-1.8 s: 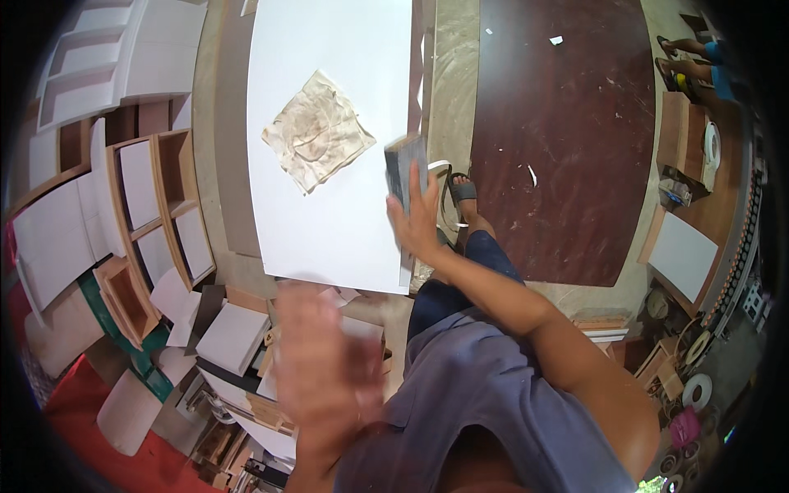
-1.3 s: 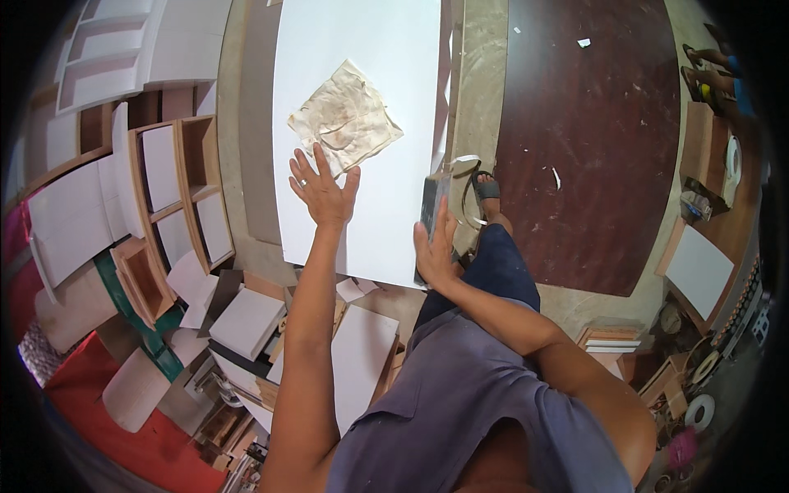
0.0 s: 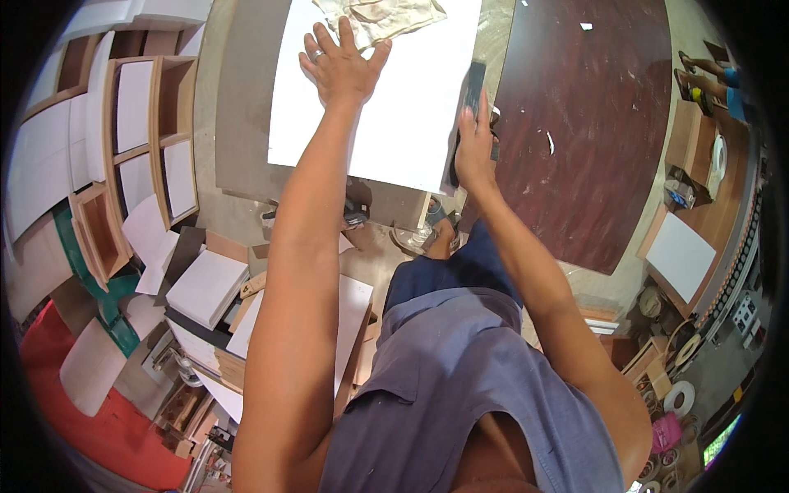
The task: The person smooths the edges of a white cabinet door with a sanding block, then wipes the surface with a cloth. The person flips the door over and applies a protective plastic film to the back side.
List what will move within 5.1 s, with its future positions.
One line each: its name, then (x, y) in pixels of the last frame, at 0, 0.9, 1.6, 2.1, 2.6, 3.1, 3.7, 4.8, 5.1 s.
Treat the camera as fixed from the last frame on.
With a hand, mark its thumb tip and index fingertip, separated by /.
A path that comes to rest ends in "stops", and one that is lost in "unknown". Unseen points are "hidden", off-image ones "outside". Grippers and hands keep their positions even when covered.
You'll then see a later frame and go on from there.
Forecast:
gray rectangular sanding block: (470, 121) (476, 57) (460, 114) (474, 39) outside (512, 127) (470, 207) (448, 201) (449, 205)
left hand: (387, 46)/(341, 19) (384, 47)/(341, 20) (381, 49)/(337, 25) (378, 54)/(336, 26) (373, 61)/(333, 31) (375, 55)/(329, 30) (498, 245)/(482, 186) (478, 235)/(472, 192) (477, 238)/(472, 195)
right hand: (465, 111)/(481, 92) (468, 47)/(489, 36) (447, 110)/(475, 86) (464, 31)/(487, 19) outside (504, 117)/(498, 112) (493, 188)/(475, 196) (464, 172)/(464, 179) (468, 174)/(465, 179)

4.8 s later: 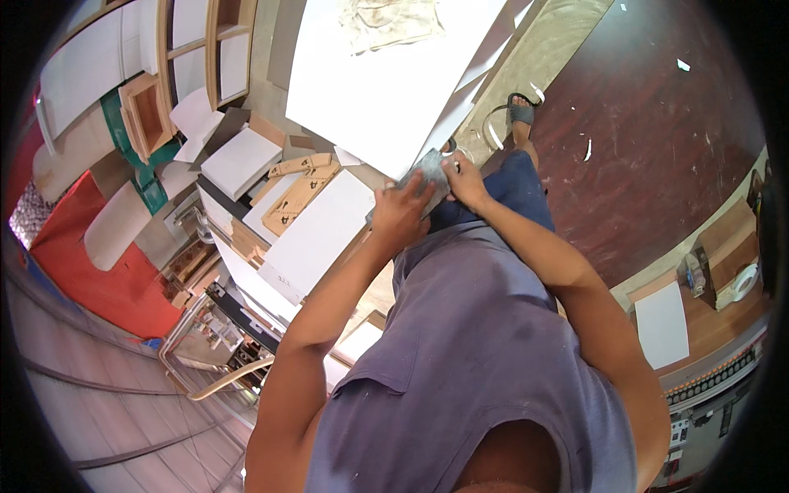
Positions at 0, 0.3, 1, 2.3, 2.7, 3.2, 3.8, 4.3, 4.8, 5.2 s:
gray rectangular sanding block: (413, 186) (413, 189) (406, 193) (433, 186) (394, 210) (298, 116) (356, 151) (406, 193) (423, 198) (409, 190)
left hand: (419, 224)/(430, 189) (418, 226)/(429, 192) (412, 224)/(423, 193) (439, 212)/(443, 179) (389, 205)/(378, 186) (279, 110)/(279, 106) (353, 140)/(333, 140) (403, 175)/(377, 166) (417, 182)/(396, 171) (399, 168)/(371, 159)
right hand: (441, 165)/(443, 169) (444, 167)/(445, 168) (441, 169)/(442, 172) (466, 155)/(467, 162) (343, 135)/(358, 123) (360, 125)/(344, 108) (372, 124)/(354, 105) (362, 118)/(343, 102) stops

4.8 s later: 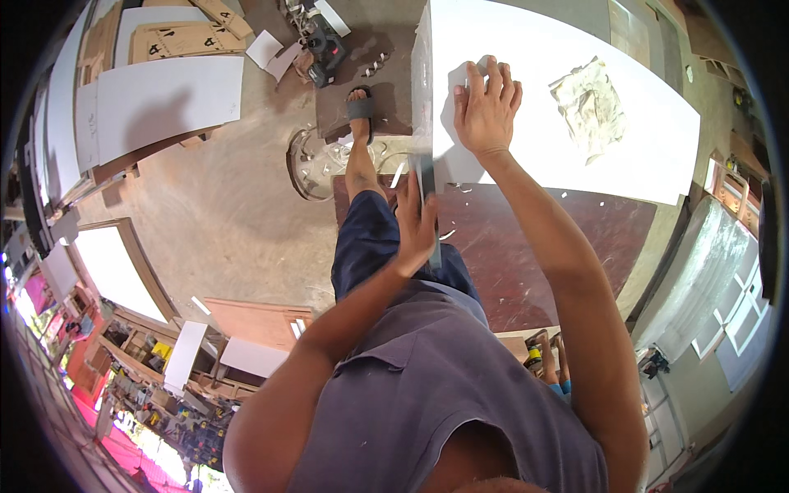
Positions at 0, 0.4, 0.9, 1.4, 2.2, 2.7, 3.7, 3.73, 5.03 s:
gray rectangular sanding block: (424, 212) (426, 195) (424, 151) (423, 81) (423, 149) outside (502, 74) (488, 125) (392, 187)
left hand: (436, 194)/(418, 160) (437, 168)/(417, 128) (436, 141)/(419, 107) (430, 47)/(410, 27) (437, 138)/(415, 105) outside (518, 76)/(530, 82) (508, 110)/(524, 114) (473, 89)/(526, 46)
right hand: (461, 88)/(470, 65) (461, 93)/(471, 67) (461, 92)/(472, 66) (457, 97)/(467, 69) (457, 88)/(468, 63) (455, 91)/(467, 63) (416, 199)/(421, 201) (425, 205)/(427, 204) (430, 179)/(426, 191)

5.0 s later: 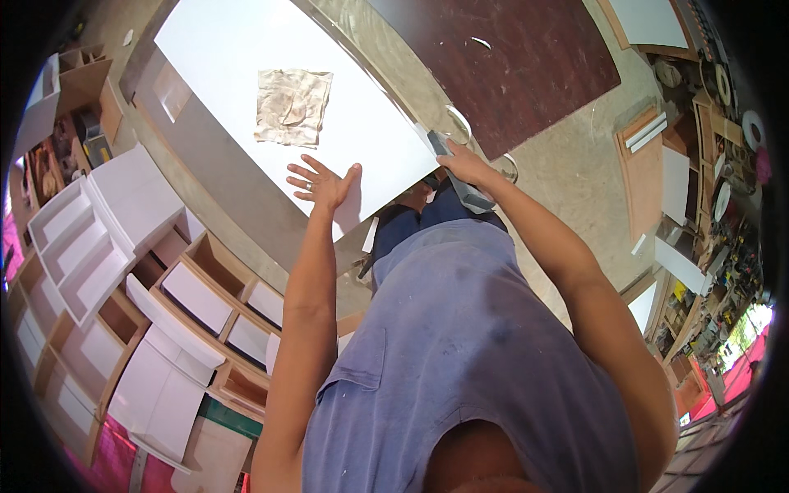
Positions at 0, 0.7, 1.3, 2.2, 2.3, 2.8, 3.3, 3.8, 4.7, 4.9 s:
gray rectangular sanding block: (459, 173) (462, 171) (462, 166) (464, 162) (464, 165) (475, 165) (458, 173) (443, 182) (451, 182) (452, 175)
right hand: (438, 155)/(450, 138) (441, 152)/(443, 143) (445, 147)/(445, 141) (446, 142)/(448, 145) (445, 144)/(448, 149) (459, 149)/(463, 141) (447, 154)/(455, 141) (434, 160)/(442, 144) (438, 161)/(445, 142) (438, 153)/(444, 136)

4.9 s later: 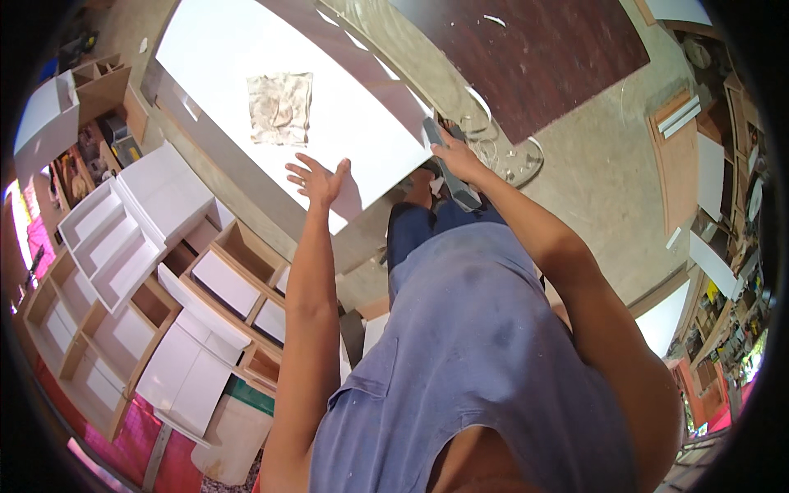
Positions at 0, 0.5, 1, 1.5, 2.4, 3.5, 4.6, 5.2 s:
gray rectangular sanding block: (450, 164) (448, 168) (482, 160) (559, 195) (464, 91) (317, 205) (341, 240) (259, 156)
right hand: (432, 141)/(442, 123) (434, 149)/(446, 133) (469, 142)/(479, 125) (546, 174)/(549, 167) (434, 83)/(439, 61) (305, 177)/(291, 159) (303, 181)/(287, 166) (304, 184)/(288, 171)

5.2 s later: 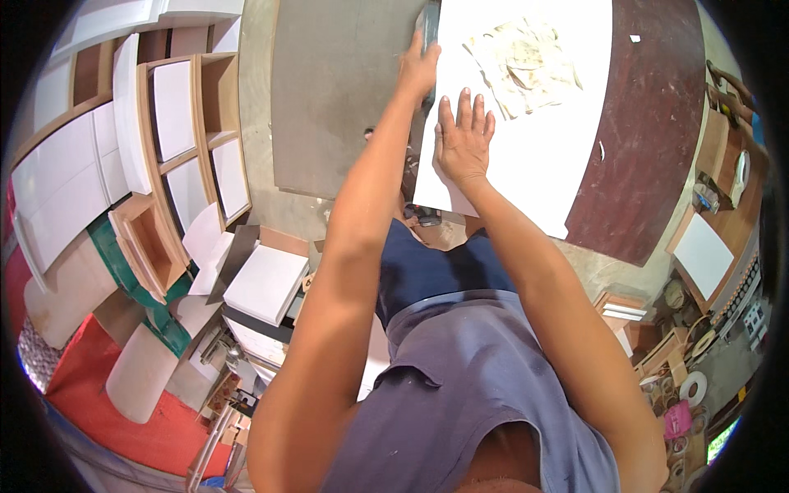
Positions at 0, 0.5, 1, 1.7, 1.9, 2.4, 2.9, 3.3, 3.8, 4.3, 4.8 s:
gray rectangular sanding block: (428, 47) outside outside (438, 54) outside outside outside outside outside outside outside
left hand: (434, 69)/(415, 51) outside outside (451, 43)/(434, 26) outside outside outside outside outside outside outside
right hand: (441, 128)/(446, 100) (445, 127)/(449, 100) outside (495, 6)/outside unknown

